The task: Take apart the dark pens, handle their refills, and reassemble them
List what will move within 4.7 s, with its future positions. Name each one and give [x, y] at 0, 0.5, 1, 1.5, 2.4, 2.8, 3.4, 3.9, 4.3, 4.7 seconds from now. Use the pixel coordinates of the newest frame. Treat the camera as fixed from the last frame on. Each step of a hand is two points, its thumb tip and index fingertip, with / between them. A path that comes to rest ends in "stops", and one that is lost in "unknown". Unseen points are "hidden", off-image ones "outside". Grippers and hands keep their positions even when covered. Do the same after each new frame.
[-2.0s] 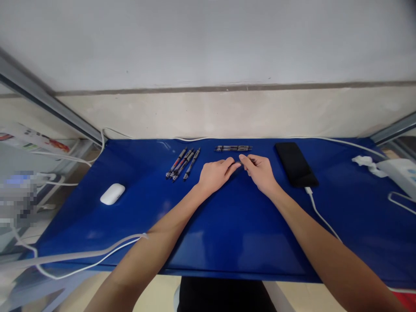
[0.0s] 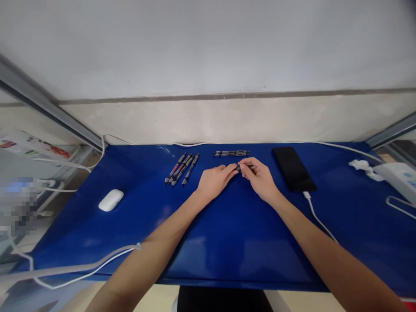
dark pen barrel: [235, 169] [235, 168] [235, 168] [234, 167] [223, 169] [223, 169] [228, 174] [229, 172] [222, 170] [218, 167]
dark pen grip section: [246, 166] [244, 167] [242, 167] [244, 167] [254, 163] [246, 167] [238, 170] stops
thin pen refill: hidden hidden hidden hidden [237, 162] [237, 163] [243, 170] [240, 170] [237, 165] [234, 165]
left hand: [236, 173]/[235, 168] [234, 170]/[232, 169] [236, 171]/[233, 170] [235, 171]/[230, 171] [236, 164]/[221, 178] [234, 164]/[221, 177] [239, 171]/[226, 178] [236, 170]/[227, 177] [228, 162]/[223, 176] [224, 159]/[221, 173]
right hand: [241, 165]/[239, 166] [242, 165]/[240, 166] [241, 166]/[239, 166] [240, 168]/[239, 165] [249, 159]/[252, 161] [244, 168]/[243, 165] [250, 161]/[246, 175] [242, 165]/[243, 174] [249, 159]/[248, 169] [246, 161]/[245, 166]

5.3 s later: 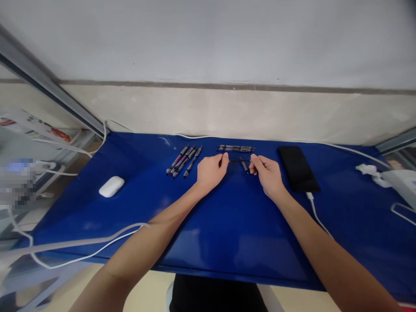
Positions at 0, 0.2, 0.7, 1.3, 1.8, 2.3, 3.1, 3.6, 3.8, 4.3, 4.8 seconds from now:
dark pen barrel: [220, 161] [220, 161] [220, 161] [220, 161] [219, 161] [220, 162] [220, 161] [221, 163] [221, 163] [222, 163] [232, 171]
thin pen refill: [238, 160] [238, 160] [238, 161] [238, 161] [238, 161] [238, 162] [238, 161] [239, 161] [239, 162] [239, 162] [244, 169]
left hand: [227, 154]/[223, 168] [226, 153]/[222, 168] [227, 153]/[222, 169] [226, 152]/[221, 169] [226, 152]/[220, 169] [227, 153]/[222, 168] [227, 153]/[222, 169] [228, 155]/[223, 169] [228, 155]/[223, 170] [228, 155]/[223, 169] [243, 172]/[229, 175]
right hand: [252, 155]/[251, 169] [250, 156]/[247, 164] [251, 155]/[249, 168] [252, 155]/[251, 171] [252, 155]/[250, 172] [252, 155]/[250, 170] [252, 155]/[249, 170] [253, 155]/[249, 169] [253, 155]/[252, 173] [252, 156]/[248, 166] [245, 161]/[243, 176]

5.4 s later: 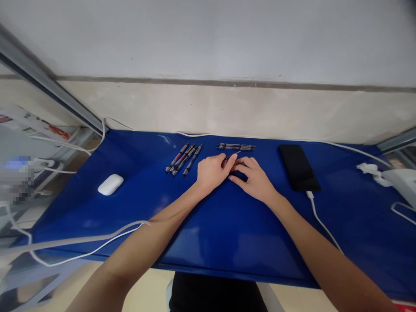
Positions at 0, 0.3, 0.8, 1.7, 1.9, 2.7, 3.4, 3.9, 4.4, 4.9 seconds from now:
dark pen barrel: [225, 161] [224, 161] [223, 162] [222, 160] [222, 161] [223, 160] [231, 166] stops
dark pen grip section: hidden hidden hidden [223, 180] [225, 182] [251, 164] [255, 158] [255, 158] stops
thin pen refill: [238, 152] [239, 150] [239, 150] [237, 149] [237, 149] [237, 150] [244, 162] stops
left hand: [236, 156]/[223, 169] [235, 156]/[222, 169] [236, 156]/[224, 170] [235, 154]/[222, 169] [235, 154]/[222, 169] [236, 155]/[222, 170] [241, 165]/[228, 171] stops
right hand: [231, 176]/[230, 172] [226, 186]/[220, 174] [227, 184]/[223, 173] [229, 183]/[220, 178] [228, 183]/[222, 182] [242, 162]/[246, 164] [255, 153]/[246, 158] [255, 152]/[247, 157] [257, 151]/[250, 158] [260, 150]/[250, 157]

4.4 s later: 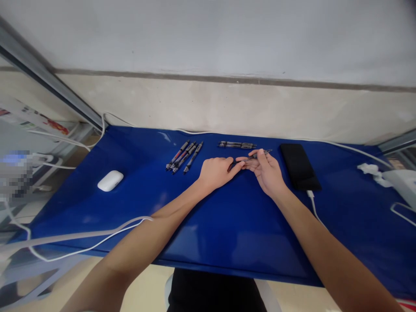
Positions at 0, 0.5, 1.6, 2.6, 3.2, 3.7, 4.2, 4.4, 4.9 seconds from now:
dark pen grip section: [259, 154] [259, 155] [260, 154] [255, 156] [253, 157] [250, 163] stops
left hand: [242, 164]/[229, 168] [243, 164]/[229, 169] [243, 165]/[231, 168] [242, 163]/[228, 169] [240, 163]/[234, 164] stops
right hand: [259, 150]/[251, 156] [261, 149]/[251, 155] [268, 145]/[253, 155] [255, 151]/[245, 156] [247, 156]/[245, 154] [240, 161]/[241, 163] [246, 156]/[246, 161] stops

